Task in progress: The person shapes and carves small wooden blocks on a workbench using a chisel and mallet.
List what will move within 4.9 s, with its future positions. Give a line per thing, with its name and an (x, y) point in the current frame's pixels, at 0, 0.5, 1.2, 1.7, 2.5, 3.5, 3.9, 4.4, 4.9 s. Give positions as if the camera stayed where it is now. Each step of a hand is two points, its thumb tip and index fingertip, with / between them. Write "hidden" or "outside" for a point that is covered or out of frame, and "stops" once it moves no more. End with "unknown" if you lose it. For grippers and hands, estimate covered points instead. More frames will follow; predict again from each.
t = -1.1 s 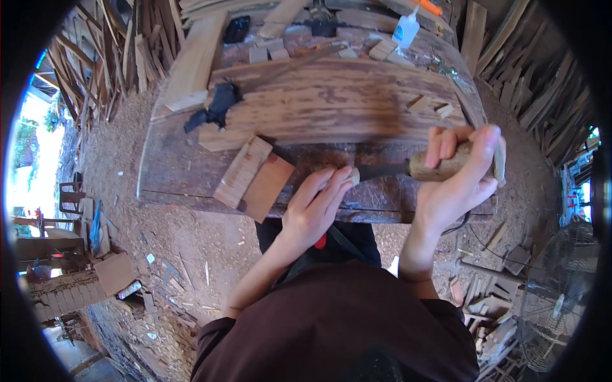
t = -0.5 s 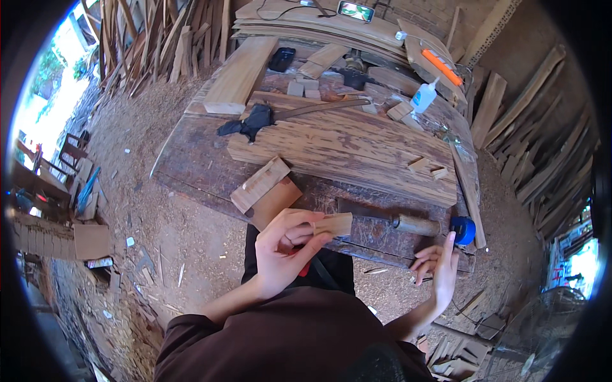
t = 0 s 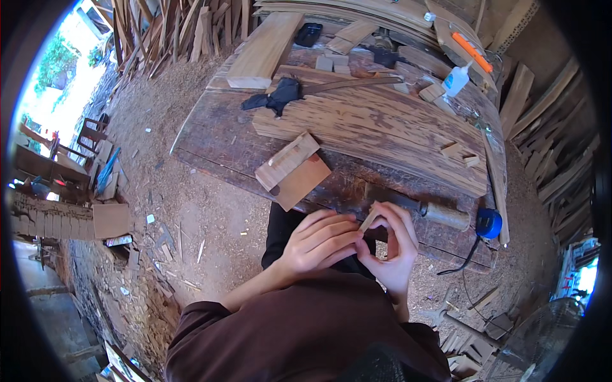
small wooden block: (368, 220) (353, 209) (275, 182) (244, 149) (247, 148) (243, 146) (243, 146) (241, 146) (316, 180)
wooden sanding block with brown sandpaper flap: (294, 170) (262, 159) (226, 126) (230, 126) (229, 128) (226, 127) (225, 126) (221, 127) (215, 126)
left hand: (355, 248)/(355, 232) (242, 182)/(221, 158) (210, 142)/(195, 124) (215, 145)/(198, 123) (217, 146)/(198, 126) (215, 144)/(196, 125) (213, 143)/(197, 125) (210, 144)/(188, 122) (305, 193)/(307, 174)
right hand: (356, 242)/(377, 204) (349, 228)/(361, 191) (277, 201)/(281, 160) (243, 165)/(255, 137) (245, 165)/(255, 137) (241, 165)/(242, 140) (239, 165)/(242, 143) (240, 162)/(250, 131) (348, 204)/(367, 174)

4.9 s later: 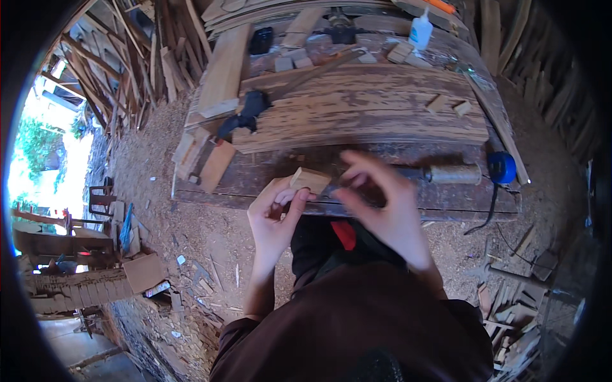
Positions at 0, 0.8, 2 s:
wooden-handled chisel: (428, 174) (470, 179) (512, 176)
small wooden block: (311, 180) (367, 177) (408, 181)
left hand: (304, 197)/(300, 177) (361, 188)/(369, 167) (399, 191)/(408, 177)
right hand: (347, 195)/(357, 159) (504, 185)/(498, 161) (524, 161)/(513, 184)

